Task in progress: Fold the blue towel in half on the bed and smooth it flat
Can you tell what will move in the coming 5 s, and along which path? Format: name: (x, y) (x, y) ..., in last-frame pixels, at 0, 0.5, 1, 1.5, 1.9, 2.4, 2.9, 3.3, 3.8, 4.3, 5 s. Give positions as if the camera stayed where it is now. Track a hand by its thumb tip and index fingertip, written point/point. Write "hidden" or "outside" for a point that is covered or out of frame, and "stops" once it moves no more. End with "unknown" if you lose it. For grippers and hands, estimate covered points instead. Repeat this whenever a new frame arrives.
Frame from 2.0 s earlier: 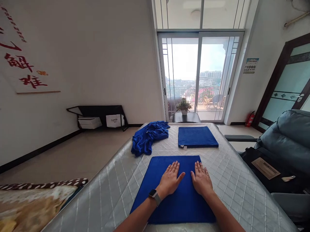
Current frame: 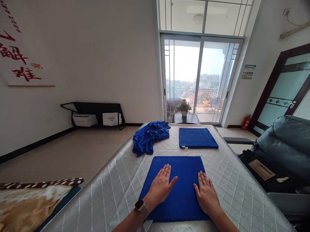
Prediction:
left hand: (176, 179)/(171, 167) (187, 183)/(184, 170) (158, 187)/(154, 173) (158, 187)/(154, 173) (168, 194)/(165, 177) (185, 220)/(186, 194) (152, 217)/(148, 196) (149, 213)/(143, 197) (167, 206)/(162, 187) (191, 180)/(187, 168) (161, 170)/(156, 162)
right hand: (195, 185)/(198, 174) (195, 185)/(199, 174) (195, 185)/(199, 174) (196, 198)/(200, 183) (196, 202)/(201, 187) (198, 203)/(201, 189) (198, 203)/(202, 188) (195, 182)/(197, 170) (194, 175)/(197, 166) stops

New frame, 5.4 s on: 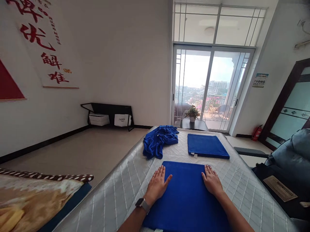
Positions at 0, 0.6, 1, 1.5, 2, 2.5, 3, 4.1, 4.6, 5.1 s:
left hand: (171, 177)/(165, 167) (171, 177)/(165, 167) (206, 178)/(200, 169) (186, 171)/(182, 163) (175, 169)/(169, 162) stops

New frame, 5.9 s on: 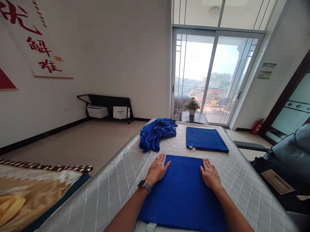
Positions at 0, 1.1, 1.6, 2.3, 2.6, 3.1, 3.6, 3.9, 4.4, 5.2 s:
left hand: (170, 163)/(166, 155) (170, 163)/(166, 155) (170, 162)/(166, 155) (169, 163)/(166, 155) (174, 161)/(167, 154) (214, 170)/(211, 162) (188, 165)/(183, 157) (171, 162)/(167, 154) stops

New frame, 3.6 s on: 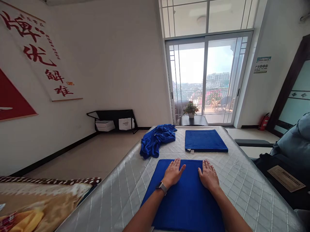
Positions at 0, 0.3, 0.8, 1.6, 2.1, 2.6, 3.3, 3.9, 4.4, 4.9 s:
left hand: (185, 167)/(181, 160) (169, 165)/(166, 159) (169, 165)/(165, 159) (168, 165)/(165, 158) (198, 176)/(196, 165) (182, 171)/(179, 163) (169, 170)/(164, 162) (168, 170)/(163, 162) (168, 171)/(164, 162) (196, 182)/(193, 169)
right hand: (200, 169)/(204, 161) (200, 169)/(204, 161) (199, 169)/(204, 161) (199, 172)/(204, 164) (200, 173)/(204, 164) (199, 172)/(204, 164) (200, 172)/(204, 164) (200, 179)/(204, 169) (199, 180)/(204, 171) (200, 181)/(203, 171)

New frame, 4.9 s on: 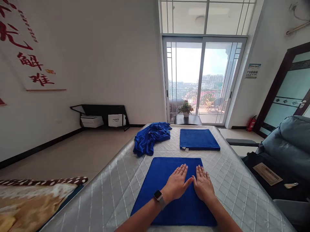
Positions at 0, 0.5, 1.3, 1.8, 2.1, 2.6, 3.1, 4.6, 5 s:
left hand: (190, 179)/(188, 167) (185, 179)/(183, 168) (162, 177)/(159, 166) (162, 176)/(159, 166) (162, 176)/(158, 166) (162, 177)/(158, 166) (162, 175)/(156, 165) (159, 185)/(155, 172) (160, 185)/(156, 172)
right hand: (194, 178)/(197, 168) (193, 177)/(197, 168) (193, 177)/(197, 168) (193, 177)/(197, 168) (195, 177)/(198, 167) (194, 185)/(198, 174) (194, 185)/(198, 174) (195, 186)/(198, 174) (195, 201)/(199, 186)

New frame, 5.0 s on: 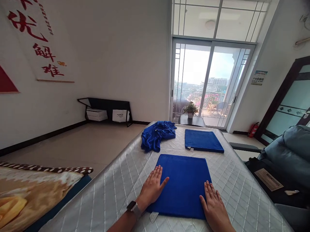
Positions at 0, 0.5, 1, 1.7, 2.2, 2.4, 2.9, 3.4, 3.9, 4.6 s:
left hand: (168, 180)/(163, 168) (196, 196)/(194, 179) (176, 197)/(174, 179) (162, 200)/(157, 180) (169, 188)/(163, 174) (196, 182)/(191, 169) (180, 169)/(174, 160) (169, 166)/(163, 158) (169, 166)/(163, 158) (196, 166)/(191, 157)
right hand: (201, 197)/(204, 184) (201, 197)/(203, 185) (201, 197)/(204, 184) (202, 191)/(204, 179) (198, 175)/(202, 166) (199, 176)/(201, 167) (199, 174)/(202, 166) (199, 173)/(202, 166) (197, 165)/(200, 158) (198, 166)/(200, 158)

